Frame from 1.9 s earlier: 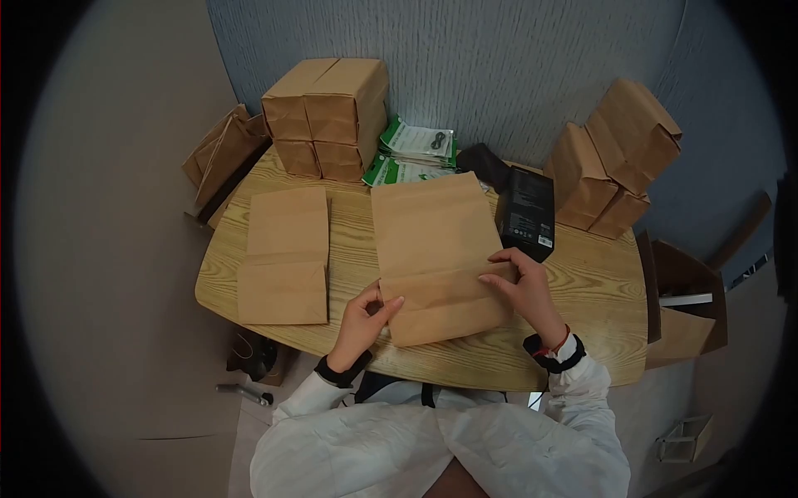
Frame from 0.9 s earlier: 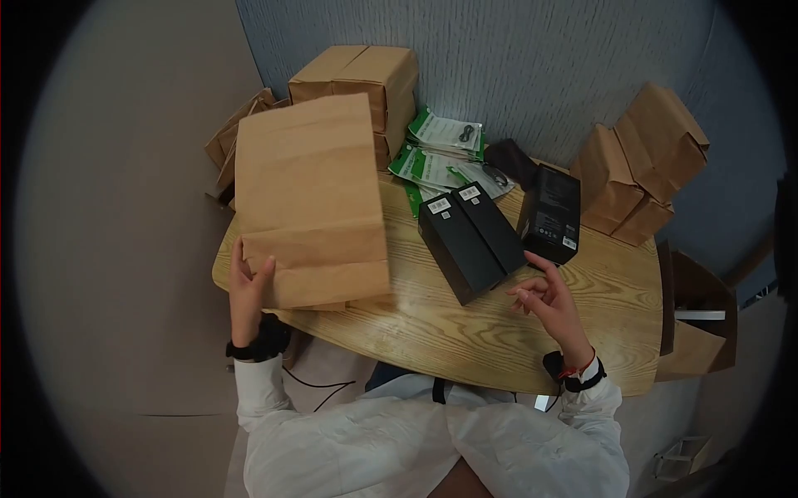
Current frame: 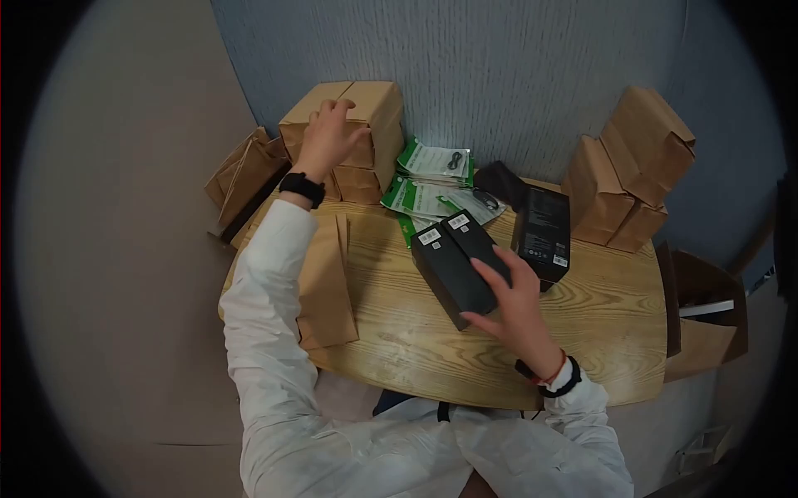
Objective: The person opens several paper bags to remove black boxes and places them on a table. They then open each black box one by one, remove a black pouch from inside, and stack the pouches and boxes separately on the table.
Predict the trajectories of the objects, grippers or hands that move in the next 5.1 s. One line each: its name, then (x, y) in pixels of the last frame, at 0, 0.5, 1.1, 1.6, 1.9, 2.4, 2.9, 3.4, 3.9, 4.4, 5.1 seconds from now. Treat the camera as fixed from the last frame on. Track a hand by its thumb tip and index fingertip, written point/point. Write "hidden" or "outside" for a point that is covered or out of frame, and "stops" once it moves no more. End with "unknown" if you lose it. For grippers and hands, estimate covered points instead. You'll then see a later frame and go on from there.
brown paper bag: (372, 117) (385, 114) (378, 116) (391, 120) (397, 137) (418, 295) (436, 295) (441, 278) (426, 281) (369, 253) (391, 244)
black box with barcode label: (449, 274) (449, 261) (491, 257) (522, 270) stops
black box with barcode label: (479, 247) (481, 243) (521, 244) (528, 263) stops
black box with printed text: (544, 232) (544, 232) (561, 230) stops
left hand: (366, 131)/(353, 106) (366, 128)/(366, 114) (363, 130)/(369, 128) (360, 107)/(365, 102) (348, 94)/(349, 90) (384, 254)/(382, 250) (421, 244)/(416, 243) (370, 323)/(370, 287) (362, 296)/(360, 277) (309, 200)/(308, 207) (373, 151)/(365, 159)
right hand: (473, 312)/(483, 257) (450, 299)/(468, 249) (482, 278)/(511, 240) (514, 277)/(539, 241) (481, 282)/(507, 224) (431, 315)/(458, 238) (432, 325)/(464, 267) (448, 335)/(468, 293) (429, 314)/(443, 311) (454, 217)/(451, 239) (465, 247)/(482, 279)

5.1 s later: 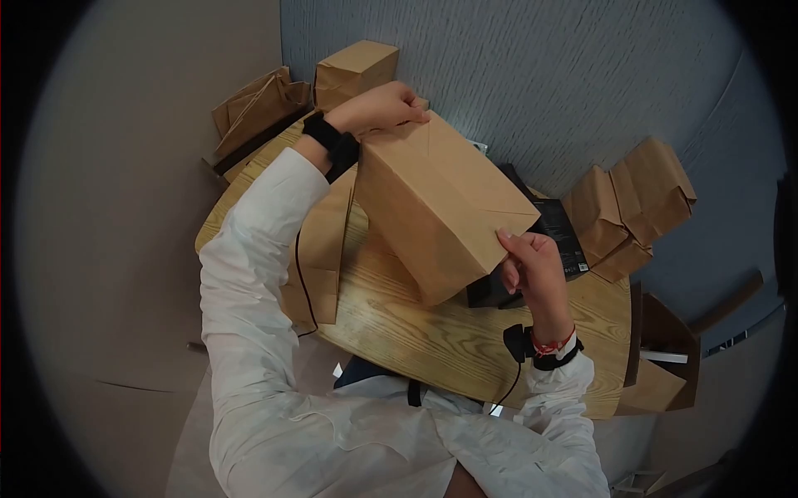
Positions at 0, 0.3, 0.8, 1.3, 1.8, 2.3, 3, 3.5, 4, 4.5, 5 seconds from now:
brown paper bag: (439, 205) (451, 188) (453, 182) (583, 143) (477, 242) (461, 236) (465, 252) (466, 249) (382, 211) (294, 241) (300, 229)
left hand: (426, 115)/(414, 120) (434, 93)/(422, 99) (438, 67)/(427, 75) (444, 47)/outside (416, 278)/(431, 237) (410, 282)/(417, 253) (425, 251)/(423, 247) (424, 271)/(417, 241) (307, 186)/(296, 141) (251, 268)/(243, 250) (250, 234)/(237, 213)
right hand: (505, 227)/(511, 261) (511, 211)/(515, 247) (544, 180)/(543, 222) (644, 254)/(655, 218) (531, 296)/(583, 240) (501, 306)/(503, 293) (499, 308)/(501, 297) (505, 283)/(536, 254) (522, 274)/(528, 241) (514, 283)/(515, 256) (518, 287)/(521, 260)

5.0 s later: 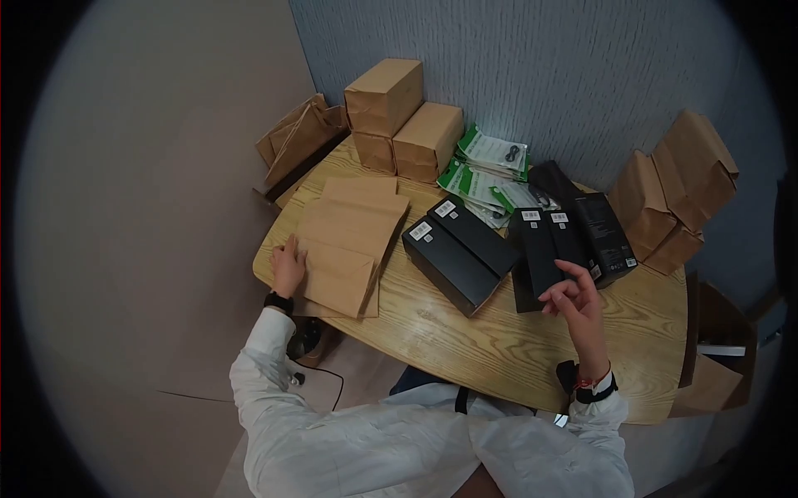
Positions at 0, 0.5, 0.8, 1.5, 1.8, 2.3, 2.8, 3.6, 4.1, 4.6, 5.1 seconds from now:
brown paper bag: (349, 247) (327, 239) (318, 234) stops
brown paper bag: (384, 95) (384, 95) (384, 95) (384, 95) (384, 95) (390, 93) (387, 86) (530, 153) (614, 321) (591, 337) (591, 349)
left hand: (304, 255)/(289, 236) (359, 296)/(329, 260) (342, 287)/(317, 252) (364, 136)/(321, 96) (393, 105)/(343, 78) (389, 106)/(359, 77) (385, 95)/(351, 78) (456, 189)/(490, 179) (572, 317)/(588, 326) (563, 369)/(551, 294) (551, 376)/(562, 313)
right hand: (556, 290)/(559, 262) (556, 291)/(559, 261) (606, 264)/(614, 230) (663, 263)/(669, 237) (673, 262)/(679, 239) (669, 259)/(675, 237) (666, 257)/(671, 234) (652, 234)/(615, 182) (680, 322)/(676, 302) (639, 340)/(637, 329) (609, 350)/(622, 317)

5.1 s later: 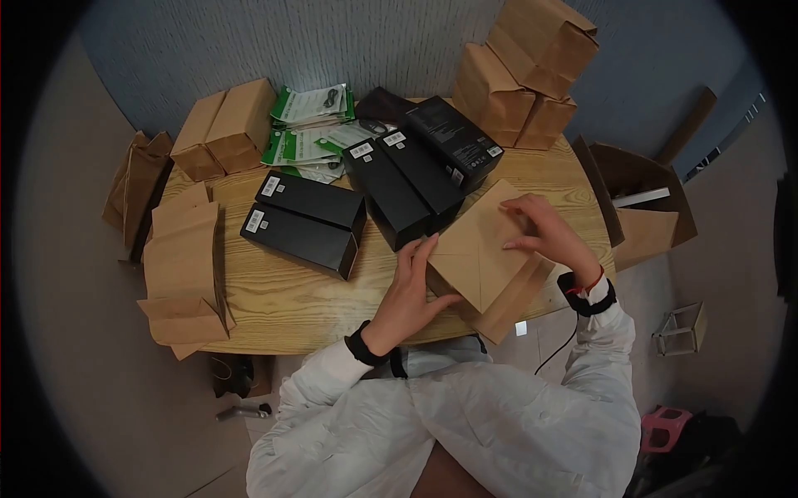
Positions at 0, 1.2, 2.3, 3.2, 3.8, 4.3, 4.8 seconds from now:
brown paper bag: (490, 255) (502, 254) (505, 289) (517, 289) (516, 279) (530, 279) (525, 271)
left hand: (458, 304)/(432, 236) (475, 271)/(449, 236) (443, 305)/(437, 282) (451, 304)/(446, 281) (459, 304)/(453, 281) (463, 302)/(444, 277) (451, 245)/(449, 257)
right hand: (509, 250)/(507, 211) (557, 214)/(563, 195) (511, 204)/(503, 186) (579, 276)/(576, 283) (574, 269)/(576, 265) (613, 262)/(605, 254) (478, 344)/(475, 317)

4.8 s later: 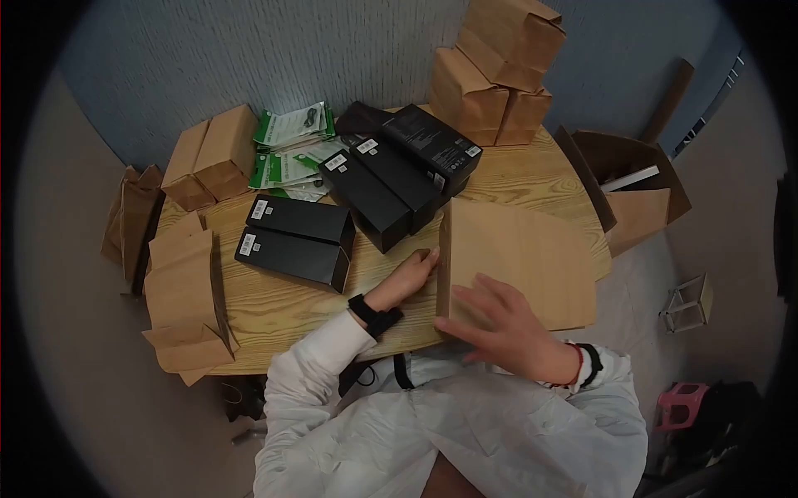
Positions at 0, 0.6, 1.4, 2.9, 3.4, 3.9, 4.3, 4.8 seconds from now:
brown paper bag: (514, 265) (529, 238) (520, 225) (544, 179) (560, 154) (381, 97) (292, 194) (297, 203)
black box with barcode label: hidden hidden hidden hidden hidden (566, 239) (553, 230) (519, 199)
left hand: (439, 249)/(439, 261) (468, 266)/(469, 279) (494, 251)/(494, 263) (513, 133)/(509, 160) (542, 78)/(541, 118) (251, 150)/(265, 125) (257, 270)/(281, 282) (269, 280)/(289, 297)
right hand: (472, 342)/(464, 316) (512, 312)/(526, 290) (547, 222)/(558, 221) (587, 140)/(599, 155) (651, 113)/(635, 135) (618, 218)/(647, 125) (542, 248)/(594, 206) (492, 166)/(507, 139)

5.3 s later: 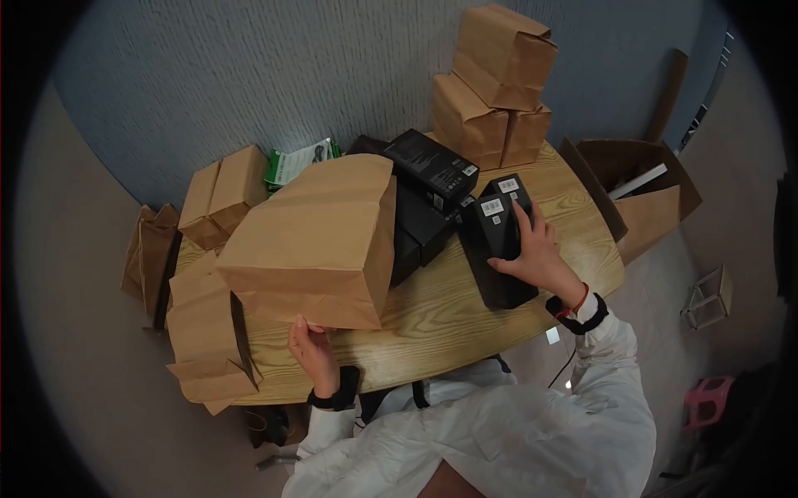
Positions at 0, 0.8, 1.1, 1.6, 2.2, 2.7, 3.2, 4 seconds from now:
brown paper bag: (314, 243) (341, 244) (337, 241) (359, 231) (358, 242) (359, 244) (361, 259) (364, 262)
black box with barcode label: (516, 205) (520, 220) stops
left hand: (293, 318)/(314, 334) (345, 332)/(364, 342) (291, 346)/(255, 329) (350, 332)/(293, 287) (362, 338)/(288, 298) (353, 328)/(324, 286) (339, 332)/(354, 301) (326, 294)/(323, 315)
right hand: (493, 266)/(516, 203) (500, 270)/(517, 220) (450, 329)/(473, 229) (432, 289)/(439, 233) (446, 295)/(438, 272) (440, 299)/(425, 268) (437, 299)/(424, 285) (436, 283)/(432, 274)

